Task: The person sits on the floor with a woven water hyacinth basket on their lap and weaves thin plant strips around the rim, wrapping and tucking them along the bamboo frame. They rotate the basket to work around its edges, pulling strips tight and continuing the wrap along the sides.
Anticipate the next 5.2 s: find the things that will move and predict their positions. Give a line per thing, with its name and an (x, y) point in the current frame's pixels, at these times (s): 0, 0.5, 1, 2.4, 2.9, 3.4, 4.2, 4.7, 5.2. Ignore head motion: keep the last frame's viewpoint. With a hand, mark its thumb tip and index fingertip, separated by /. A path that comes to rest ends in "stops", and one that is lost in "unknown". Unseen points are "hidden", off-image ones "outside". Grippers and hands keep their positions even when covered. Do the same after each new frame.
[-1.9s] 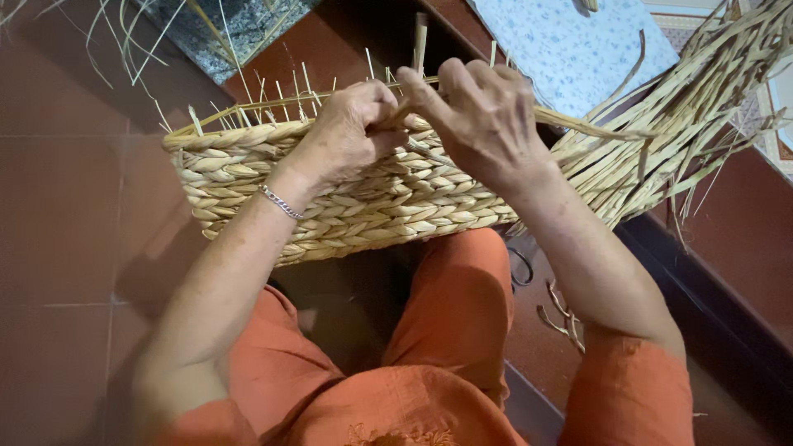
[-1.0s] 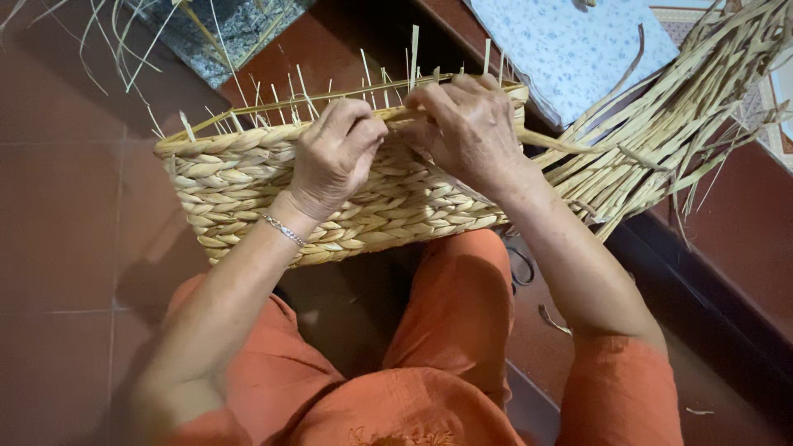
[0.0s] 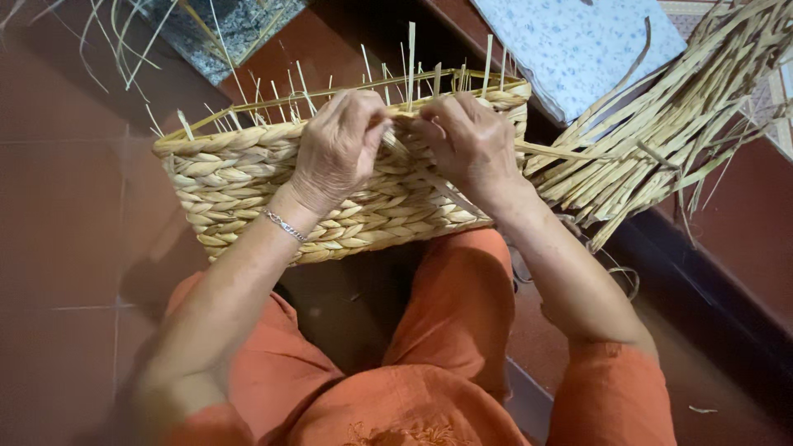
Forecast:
long water hyacinth strip: (545, 150) (526, 190) (553, 147) (547, 176) (418, 147) (444, 156) (578, 148) (578, 155) (562, 189)
left hand: (389, 127)/(379, 111) (384, 100)/(369, 102) (368, 97)/(381, 89) (394, 109)/(389, 118) (402, 100)/(390, 75) (409, 105)/(418, 111) (420, 144)/(426, 126) (417, 129)/(408, 140) (421, 109)/(415, 108)
right hand: (414, 119)/(429, 116) (414, 132)/(433, 149) (427, 170)/(435, 156) (430, 109)/(450, 112) (451, 142)/(462, 126) (448, 171)/(459, 153) (445, 105)/(450, 100) (442, 110)/(474, 113) (440, 146)/(465, 161)

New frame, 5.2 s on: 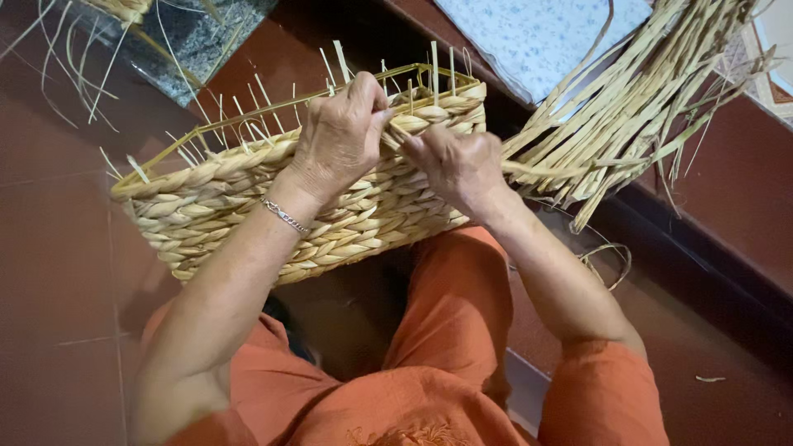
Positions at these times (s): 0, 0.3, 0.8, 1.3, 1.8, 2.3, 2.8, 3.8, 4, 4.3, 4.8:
long water hyacinth strip: (533, 170) (550, 156) (559, 147) (413, 158) (544, 102) (446, 147) (429, 144) (447, 143) (464, 128) (574, 123) (458, 127)
left hand: (383, 106)/(375, 106) (381, 101)/(370, 100) (384, 103)/(372, 88) (389, 107)/(398, 115) (391, 148)/(411, 117) (413, 128)/(401, 116) (407, 98)/(394, 95) (413, 102)/(427, 103) (412, 154)/(432, 108) (409, 125)/(437, 101) (435, 129)/(432, 93)
right hand: (408, 141)/(435, 153) (428, 128)/(456, 141) (432, 135)/(471, 144) (427, 182)/(448, 168) (421, 100)/(437, 96) (440, 107)/(478, 106) (450, 136)/(479, 145) (464, 150)/(471, 143) (473, 136)/(483, 119) (451, 109)/(452, 91) (463, 97)/(483, 96)

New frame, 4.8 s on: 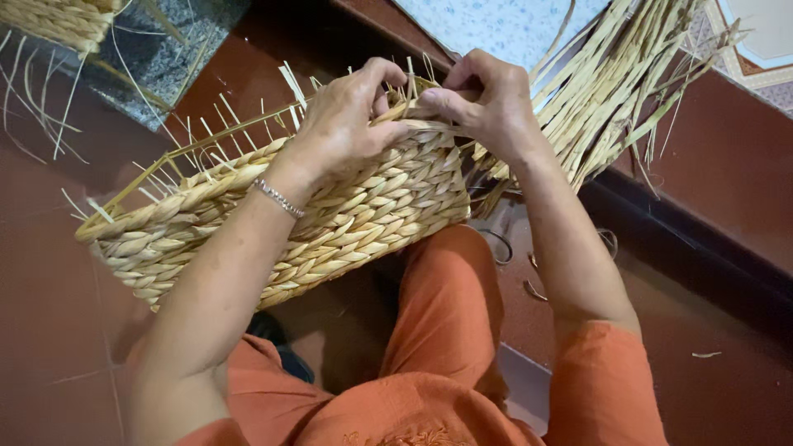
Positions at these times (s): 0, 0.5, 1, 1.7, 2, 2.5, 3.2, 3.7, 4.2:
long water hyacinth strip: (428, 125) (418, 121) (417, 137) (442, 129) (443, 125) (456, 121) (433, 130) (447, 132) (458, 145)
left hand: (405, 129)/(398, 94) (398, 108)/(385, 109) (397, 92)/(375, 86) (405, 93)/(413, 80) (396, 114)/(415, 95) (431, 99)/(419, 96) (416, 94)/(405, 89) (414, 87)/(400, 72) (404, 90)/(392, 100)
right hand: (429, 95)/(449, 91) (425, 108)/(457, 110) (436, 137)/(452, 141) (452, 148)/(465, 138) (461, 126)/(465, 115) (450, 70)/(458, 76) (445, 113)/(461, 123) (483, 112)/(496, 106) (502, 197)/(508, 194)

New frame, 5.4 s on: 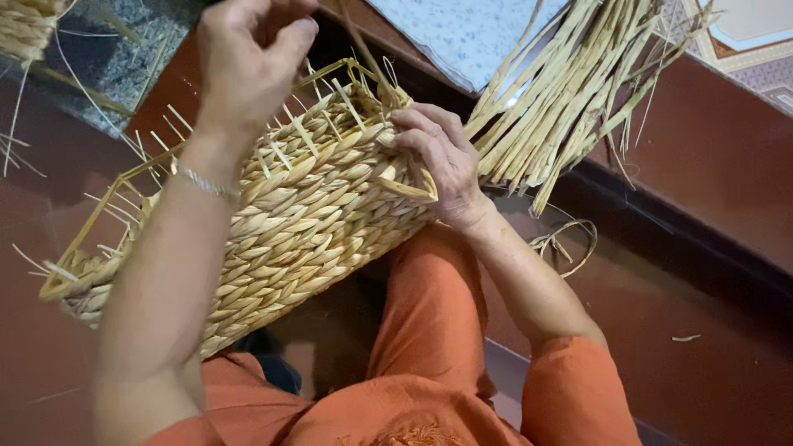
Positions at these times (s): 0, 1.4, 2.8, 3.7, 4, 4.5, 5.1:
woven water hyacinth basket: (258, 221) (256, 228) (262, 221) (180, 256) (199, 265) (180, 309) (172, 303)
long water hyacinth strip: (362, 50) (379, 121) (271, 47) (180, 281) (180, 281) (180, 281) (163, 251)
short water hyacinth strip: (409, 190) (400, 165) hidden hidden hidden hidden outside
left hand: (315, 38)/(321, 23) (382, 98)/(381, 100) (200, 13)/(186, 64) (2, 365)/(33, 323) (40, 347)/(76, 301) (24, 402)/(30, 391) (144, 316)/(144, 323)
right hand: (397, 158)/(403, 135) (405, 138)/(404, 120) (403, 135)/(418, 100) (245, 323)/(210, 238) (234, 370)/(188, 355) (227, 407)/(182, 406) (224, 415)/(181, 402)

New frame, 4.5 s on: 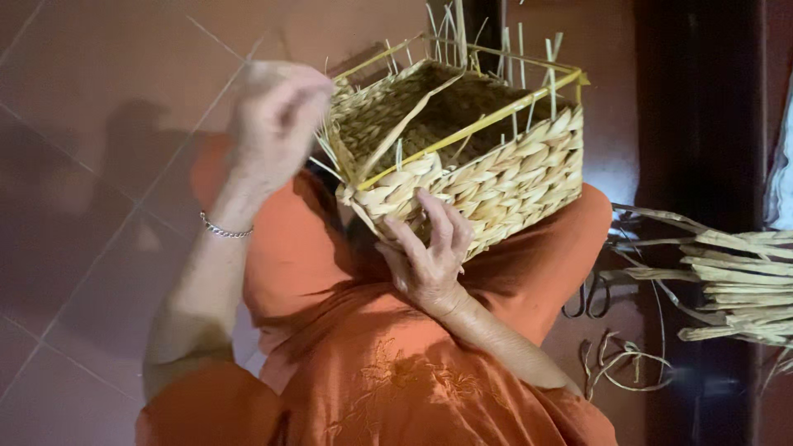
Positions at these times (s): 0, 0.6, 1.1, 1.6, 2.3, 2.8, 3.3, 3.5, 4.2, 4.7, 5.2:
woven water hyacinth basket: (456, 155) (456, 144) (454, 147) (452, 143) (453, 142) (450, 141) (448, 140) (447, 140) (443, 136) (441, 132) (439, 129)
long water hyacinth strip: (403, 124) (440, 83) (343, 79) (408, 128) (390, 161) (408, 129) (391, 166) (402, 119) (415, 220) (430, 276) (431, 282)
left hand: (324, 90)/(328, 85) (410, 121)/(400, 123) outside/(333, 3) (345, 121)/(350, 140) (372, 162)/(380, 167) (379, 162)/(386, 157) (367, 174)/(381, 174) (368, 163)/(382, 158) (364, 186)/(346, 150) (362, 183)/(367, 147) (363, 178)/(380, 151)
right hand: (383, 241)/(391, 217) (374, 243)/(387, 211) (406, 213)/(399, 181) (377, 216)/(379, 168) (382, 214)/(386, 172) (382, 215)/(396, 171) (394, 176)/(389, 159) (397, 177)/(398, 169) (459, 278)/(461, 280) (481, 374)/(483, 365) (443, 217)/(440, 201)

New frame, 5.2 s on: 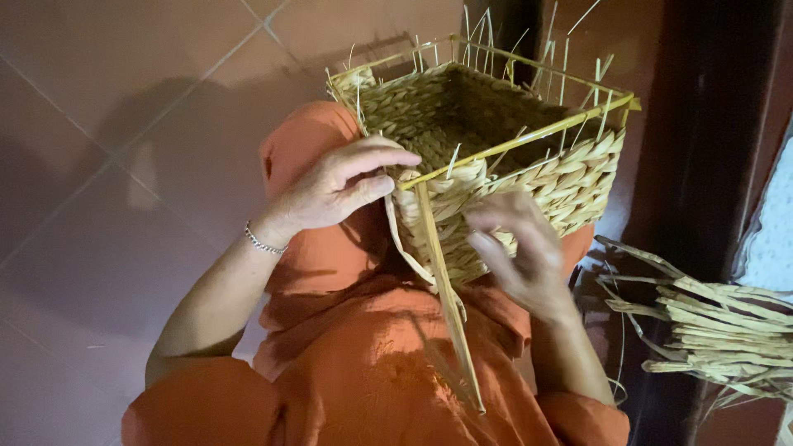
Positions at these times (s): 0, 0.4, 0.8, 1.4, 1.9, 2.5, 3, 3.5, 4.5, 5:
woven water hyacinth basket: (477, 155) (478, 155) (477, 156) (478, 153) (477, 158) (481, 159) (481, 165) stops
long water hyacinth strip: (449, 304) (592, 241) (571, 274) (585, 257) (529, 334) (507, 309) (461, 308) (447, 315) (449, 315) (450, 310)
short water hyacinth strip: (406, 255) (406, 255) (406, 255) (406, 255) (393, 273) (409, 293) (446, 219) (497, 146) (467, 207) (469, 206)
left hand: (392, 189)/(413, 164) (389, 179)/(401, 176) (391, 172)/(392, 177) (375, 181)/(376, 158) (401, 196)/(398, 185) (386, 223)/(394, 213) (408, 210)/(411, 189) (415, 195)/(414, 177) (416, 183)/(404, 195) (420, 173)/(424, 160)
right hand: (469, 242)/(468, 225) (444, 209)/(434, 202) (435, 233)/(429, 221) (454, 225)/(447, 213) (440, 253)/(432, 248) (454, 272)/(451, 258) (447, 221)/(448, 195) (423, 214)/(424, 192) (444, 200)/(471, 199) (437, 246)/(451, 232)

